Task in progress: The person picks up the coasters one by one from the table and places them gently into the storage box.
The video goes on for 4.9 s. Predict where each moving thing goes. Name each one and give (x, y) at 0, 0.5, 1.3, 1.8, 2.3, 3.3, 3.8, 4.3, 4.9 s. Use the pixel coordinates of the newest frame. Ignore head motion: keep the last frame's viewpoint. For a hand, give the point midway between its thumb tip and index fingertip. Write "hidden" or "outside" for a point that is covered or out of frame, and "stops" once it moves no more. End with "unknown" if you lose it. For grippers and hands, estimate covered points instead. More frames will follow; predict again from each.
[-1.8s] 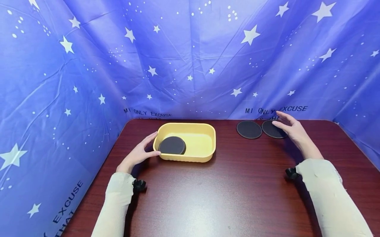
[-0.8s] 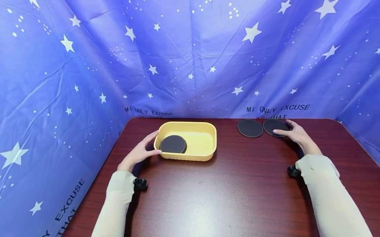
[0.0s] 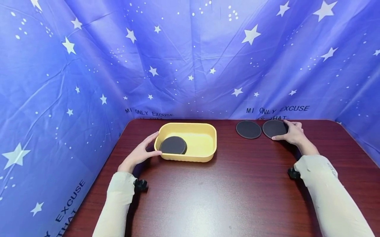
round black coaster: (275, 129) (277, 131) (276, 134) (270, 135) (261, 136) (245, 135) (237, 135) (225, 135) (214, 134)
right hand: (284, 129) (289, 131) (288, 133) (285, 133) (275, 134) (258, 131) (249, 131) (238, 131) (226, 130)

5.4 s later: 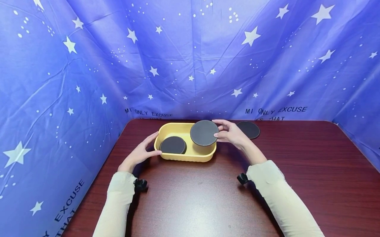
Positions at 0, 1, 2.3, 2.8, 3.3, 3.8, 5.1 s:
round black coaster: (204, 133) (187, 136) (177, 144) (173, 144) stops
right hand: (216, 129) (198, 132) (190, 141) (187, 143) (187, 140) (191, 132) (224, 121)

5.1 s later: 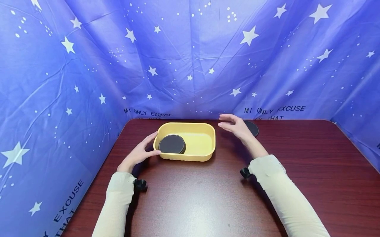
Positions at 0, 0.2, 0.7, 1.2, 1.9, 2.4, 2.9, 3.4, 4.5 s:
right hand: (223, 120) (227, 120) (238, 120) (247, 120) (254, 121) (257, 122) (256, 124) (255, 128) (255, 130)

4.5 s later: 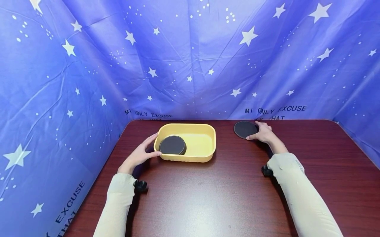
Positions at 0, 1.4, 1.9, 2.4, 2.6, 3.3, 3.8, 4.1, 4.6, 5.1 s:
round black coaster: (246, 130) (247, 129) (248, 129) (248, 130) (247, 130) (246, 130) (244, 130) (241, 130) (236, 130) (232, 128)
right hand: (255, 130) (258, 129) (259, 129) (259, 128) (259, 128) (258, 128) (255, 128) (252, 128) (248, 127) (243, 125)

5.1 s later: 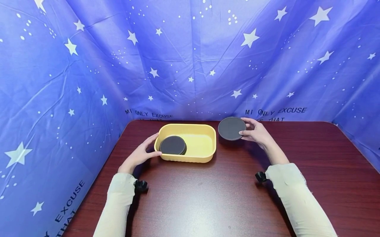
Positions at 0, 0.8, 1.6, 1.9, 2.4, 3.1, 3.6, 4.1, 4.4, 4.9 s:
round black coaster: (232, 128) (224, 129) (215, 130) (210, 131) (202, 133) (193, 137) (187, 141) (182, 144) (180, 144) (177, 144)
right hand: (243, 126) (236, 126) (225, 127) (221, 127) (213, 128) (202, 133) (195, 137) (190, 140) stops

